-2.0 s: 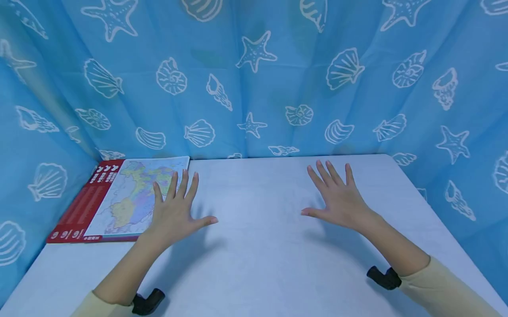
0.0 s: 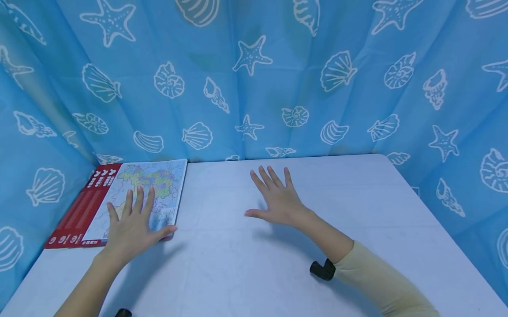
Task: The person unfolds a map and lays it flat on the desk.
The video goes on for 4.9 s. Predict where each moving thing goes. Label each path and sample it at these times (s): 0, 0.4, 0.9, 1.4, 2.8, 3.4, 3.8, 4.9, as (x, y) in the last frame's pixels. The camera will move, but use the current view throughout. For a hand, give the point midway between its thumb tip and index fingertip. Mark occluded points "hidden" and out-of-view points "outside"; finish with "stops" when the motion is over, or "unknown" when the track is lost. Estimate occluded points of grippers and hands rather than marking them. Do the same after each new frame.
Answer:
left hand: (173, 205) (166, 206) (154, 209) (143, 212) (120, 221) (117, 227) (119, 228) (108, 230)
right hand: (253, 190) (242, 190) (227, 191) unknown

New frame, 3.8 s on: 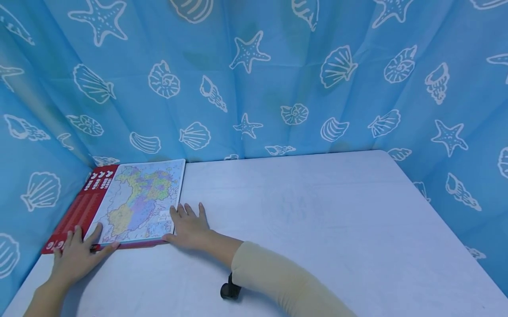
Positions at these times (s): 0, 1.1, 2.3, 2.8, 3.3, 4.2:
folding map with red border: (133, 201) (132, 201) (135, 204) (144, 204) (163, 203) (191, 199)
left hand: (117, 230) (107, 233) (98, 228) (110, 225) (130, 222) (161, 216)
right hand: (174, 219) (172, 218) (180, 215) (185, 213) (196, 210) (225, 207)

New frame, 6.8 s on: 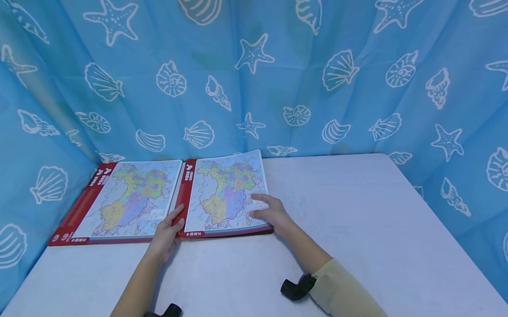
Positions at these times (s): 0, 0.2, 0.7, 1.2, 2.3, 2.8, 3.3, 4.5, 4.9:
folding map with red border: (224, 194) (224, 193) (224, 191) (228, 185) (237, 178) (244, 175) (249, 173) (267, 173) (273, 171)
right hand: (255, 203) (255, 202) (256, 197) (260, 190) (277, 175) (287, 170) (299, 164) (345, 153) (356, 151)

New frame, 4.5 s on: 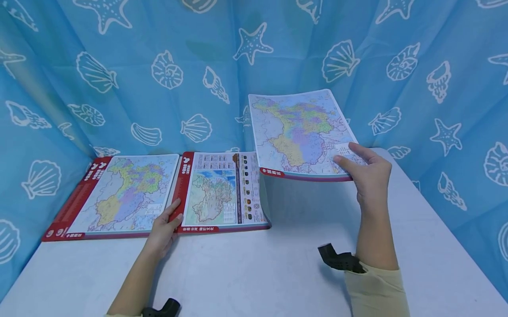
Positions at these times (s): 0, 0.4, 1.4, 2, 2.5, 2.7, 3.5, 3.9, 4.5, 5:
folding map with red border: (266, 167) (272, 165) (286, 162) (297, 163) (302, 167) (306, 169) (306, 178) (305, 180) (302, 183) (301, 184)
right hand: (345, 148) (357, 145) (393, 147) (406, 159) (411, 167) (417, 170) (410, 187) (412, 191) stops

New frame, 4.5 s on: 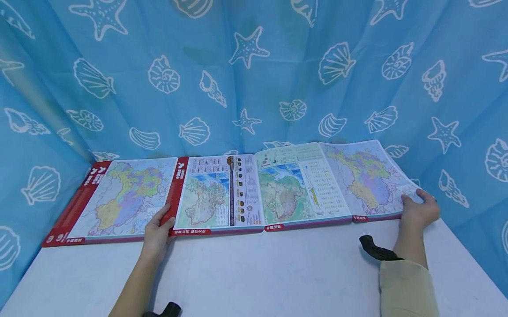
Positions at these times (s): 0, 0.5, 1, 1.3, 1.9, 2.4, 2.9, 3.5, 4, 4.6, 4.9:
left hand: (179, 206) (176, 208) (172, 207) (168, 203) (145, 197) (102, 204) (70, 223) (87, 234) stops
right hand: (411, 190) (411, 191) (411, 192) (412, 192) (412, 192) (411, 191) (412, 191) (413, 192) (420, 194) (403, 178) (395, 171)

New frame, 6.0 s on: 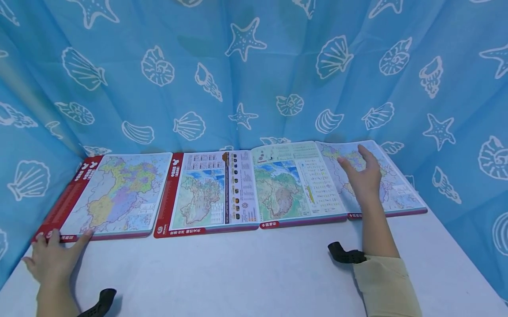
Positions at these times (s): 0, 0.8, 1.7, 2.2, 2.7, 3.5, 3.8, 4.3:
right hand: (352, 151) (309, 151) (263, 156) (232, 162) (199, 172) (167, 199) (165, 207) (164, 215)

